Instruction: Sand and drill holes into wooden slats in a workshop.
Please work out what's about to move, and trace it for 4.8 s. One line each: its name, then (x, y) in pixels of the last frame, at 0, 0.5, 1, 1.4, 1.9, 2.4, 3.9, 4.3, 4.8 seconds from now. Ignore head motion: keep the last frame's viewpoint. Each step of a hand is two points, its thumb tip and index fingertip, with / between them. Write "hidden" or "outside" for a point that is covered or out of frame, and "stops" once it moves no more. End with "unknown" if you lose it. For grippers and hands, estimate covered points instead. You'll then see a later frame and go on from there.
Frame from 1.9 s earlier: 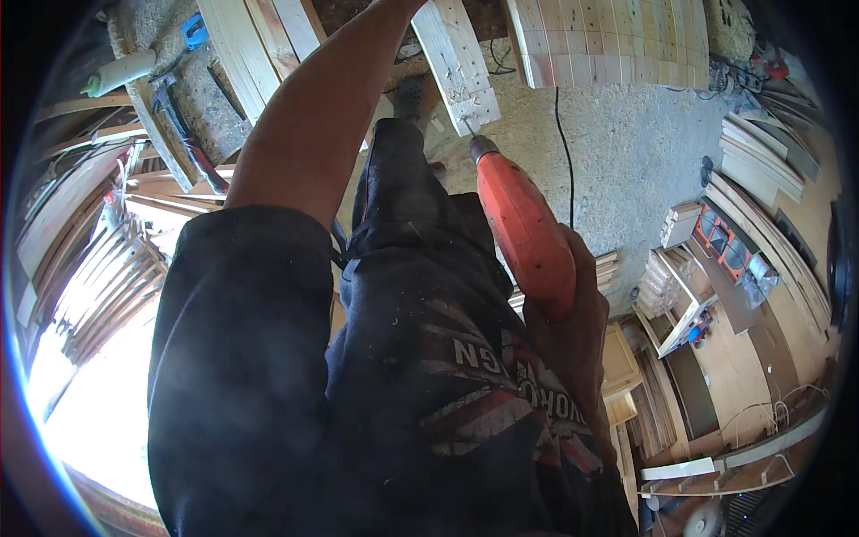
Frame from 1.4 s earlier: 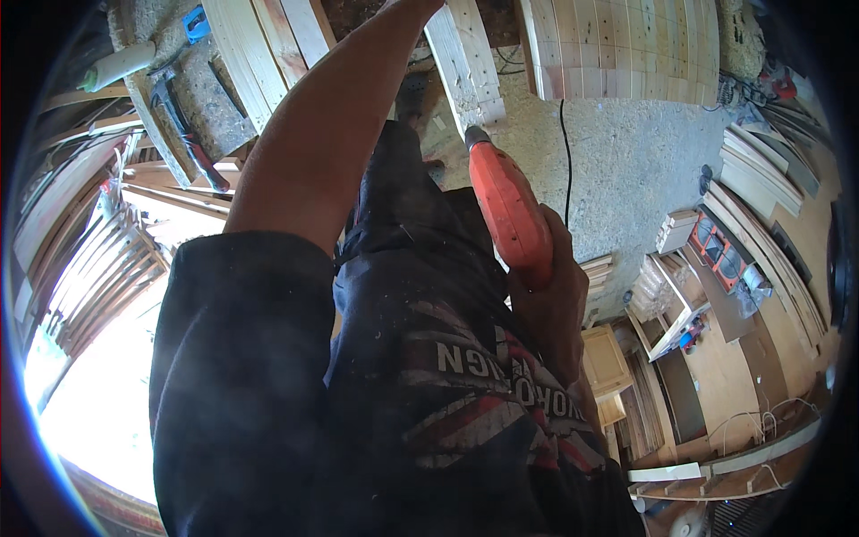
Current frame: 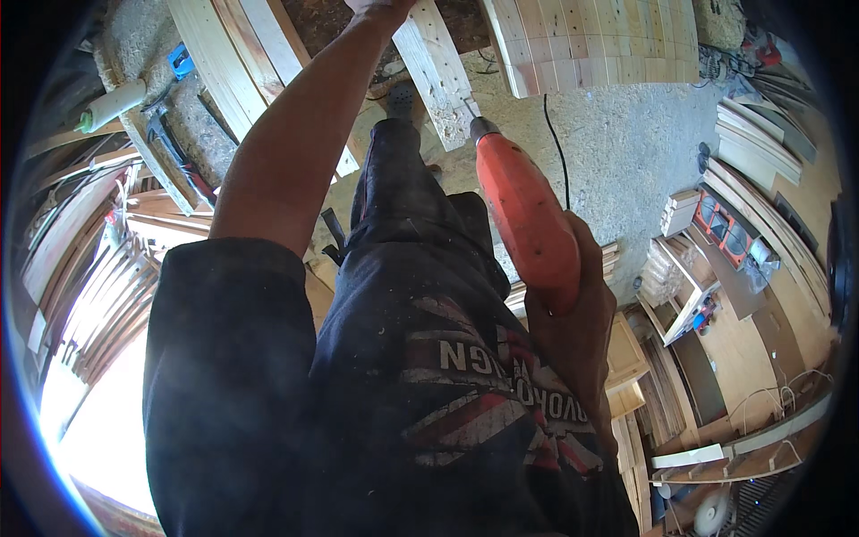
orange electric drill: (526, 215) (532, 215) (534, 214) (534, 213) (530, 199) (520, 185) (538, 235) (536, 228) (520, 206)
pair of wooden slats: (434, 64) (443, 49) (441, 49) (440, 43) (441, 46) (441, 16) (457, 82) (461, 72) (474, 51)
right hand: (536, 281)/(570, 214) (540, 281)/(577, 212) (547, 277)/(578, 210) (547, 276)/(578, 206) (529, 254)/(566, 193) (532, 244)/(554, 175) (538, 291)/(576, 235) (545, 286)/(573, 226) (527, 257)/(554, 200)

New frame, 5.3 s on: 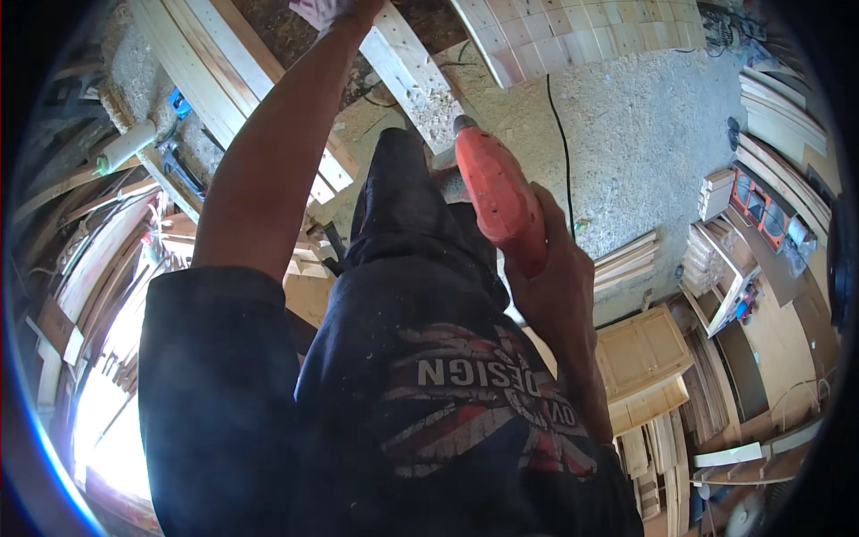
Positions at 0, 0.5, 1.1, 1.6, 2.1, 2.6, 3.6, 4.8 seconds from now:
orange electric drill: (501, 192) (596, 252) (605, 221) (656, 254) (650, 246) (604, 223) (507, 210) (482, 168)
pair of wooden slats: (405, 64) (377, 40) (234, 22) (259, 53) stops
wooden slat: (483, 40) (483, 40) (483, 40) outside outside (375, 48) (406, 70) (402, 67)
wooden slat: (506, 38) (506, 38) (506, 38) outside outside (401, 38) (427, 56) (424, 51)
left hand: outside outside outside (498, 6)/outside (438, 65)/(419, 43) (404, 11)/(325, 9) outside outside
right hand: (506, 249)/(538, 185) (581, 315)/(616, 285) (597, 275)/(625, 247) (644, 284)/(667, 260) (646, 274)/(671, 246) (602, 275)/(632, 235) (509, 274)/(552, 203) (489, 224)/(527, 157)

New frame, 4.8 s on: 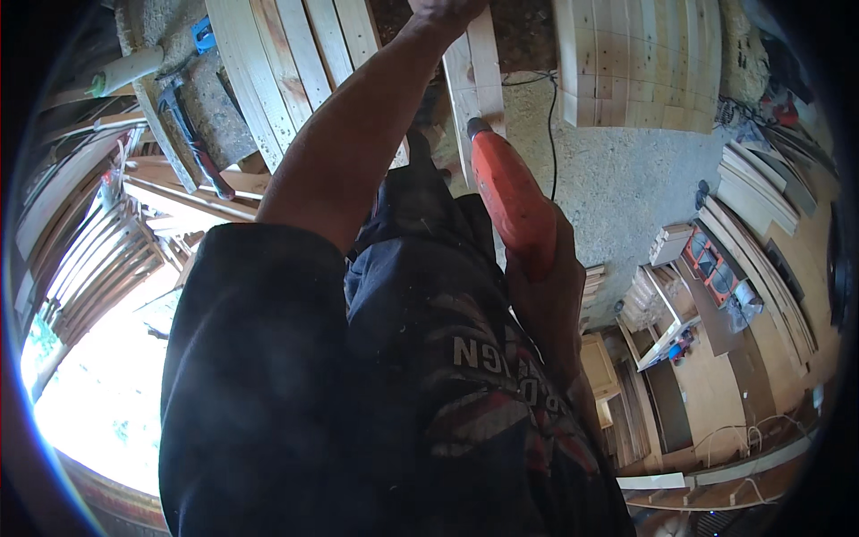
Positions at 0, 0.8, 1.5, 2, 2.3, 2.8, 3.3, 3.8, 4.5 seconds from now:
orange electric drill: (511, 199) (538, 222) (531, 219) (512, 182) (515, 187) (551, 240) (548, 240) (532, 215) (520, 201)
right hand: (507, 249)/(551, 200) (523, 294)/(578, 230) (517, 283)/(569, 223) (527, 244)/(550, 186) (520, 251)/(557, 191) (524, 305)/(592, 250) (525, 304)/(584, 247) (533, 261)/(568, 212) (516, 252)/(557, 203)

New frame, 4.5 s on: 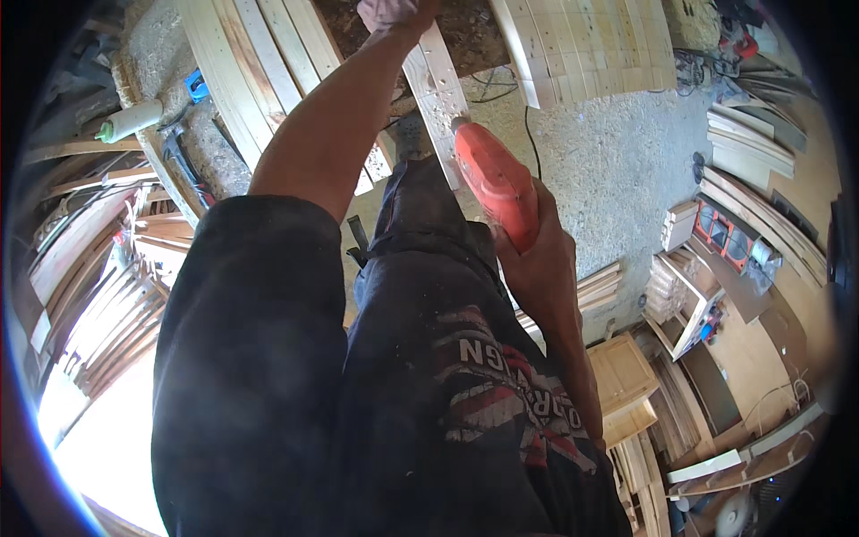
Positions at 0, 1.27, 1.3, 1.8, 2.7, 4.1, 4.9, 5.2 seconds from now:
orange electric drill: (495, 181) (513, 180) (509, 179) (493, 157) (600, 236) (598, 251) (614, 250) (635, 234)
wooden slat: (423, 87) (423, 93) (423, 92) outside outside outside (428, 25) (407, 13)
wooden slat: (447, 81) (447, 86) (447, 86) outside outside outside (452, 31) outside
right hand: (502, 231)/(532, 177) (522, 237)/(560, 178) (519, 237)/(556, 178) (504, 202)/(532, 162) (596, 294)/(622, 259) (578, 289)/(592, 274) (593, 280)/(605, 267) (618, 266)/(631, 249)

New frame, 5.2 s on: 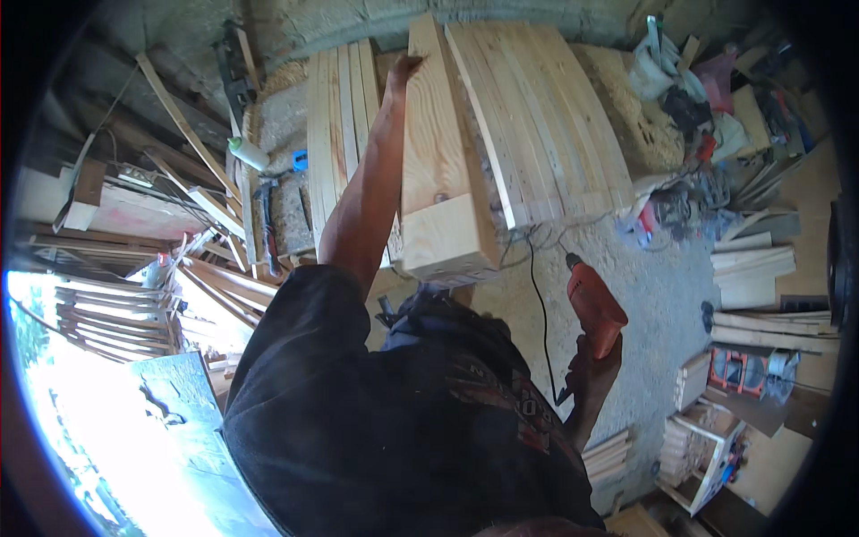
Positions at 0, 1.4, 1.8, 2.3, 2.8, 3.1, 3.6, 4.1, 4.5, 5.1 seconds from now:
orange electric drill: (595, 306) (540, 159) stops
red electric planer: (702, 150) (702, 150) (702, 150) (702, 150) (702, 150) (702, 150) (687, 163) (703, 200) (670, 247) (663, 213)
wooden slat: (432, 148) (397, 135) (459, 157) (427, 166) (427, 160) (484, 120) stops
wooden slat: (464, 148) (425, 141) (478, 159) (615, 143) (611, 127) (607, 128) (608, 127) (622, 173) (619, 175) (621, 163)
left hand: (412, 55)/(431, 56) (386, 84)/(413, 72) (427, 109)/(458, 95) (432, 137)/(409, 107) (424, 130)/(393, 113) (540, 93)/(531, 76) (619, 126)/(606, 102) (609, 117)/(604, 92) (607, 101)/(596, 81) (610, 102)/(596, 84)
right hand: (584, 339)/(597, 327) (535, 199)/(545, 164) (512, 229)/(507, 203) (629, 237)/(635, 206) (628, 197)/(633, 177) (652, 183)/(659, 170) (695, 139)/(692, 142) (714, 209)/(709, 208) (673, 277)/(675, 274) (665, 239)/(667, 237)

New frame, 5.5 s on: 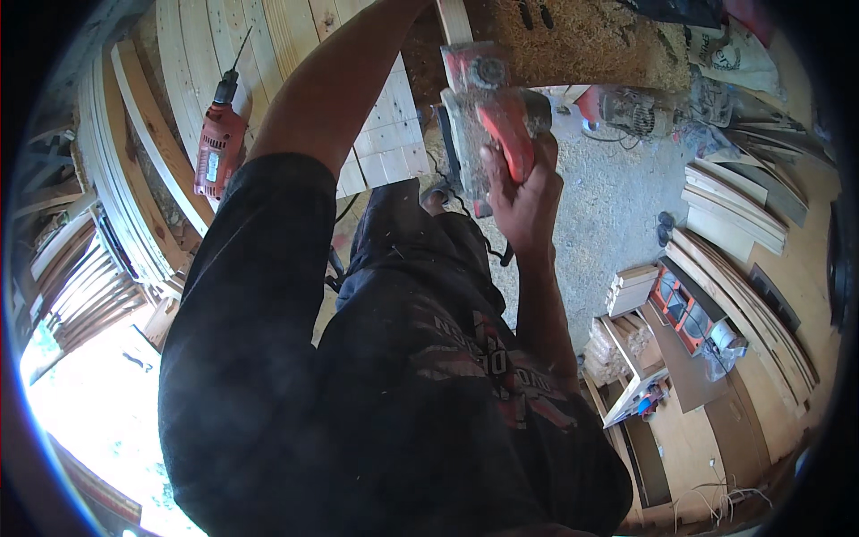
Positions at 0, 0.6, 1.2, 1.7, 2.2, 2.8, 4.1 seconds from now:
red electric planer: (490, 124) (467, 26) (458, 3) outside outside outside (510, 249)
wooden slat: (454, 21) (479, 150) outside (462, 37) (469, 50) (466, 26) (468, 80)
left hand: outside outside (509, 190)/(502, 137) (503, 190)/(510, 149) (506, 231)/(522, 193) (507, 232)/(524, 197) (417, 5)/outside
right hand: (486, 152)/(509, 138) (449, 7)/outside outside/(483, 10) outside outside unknown

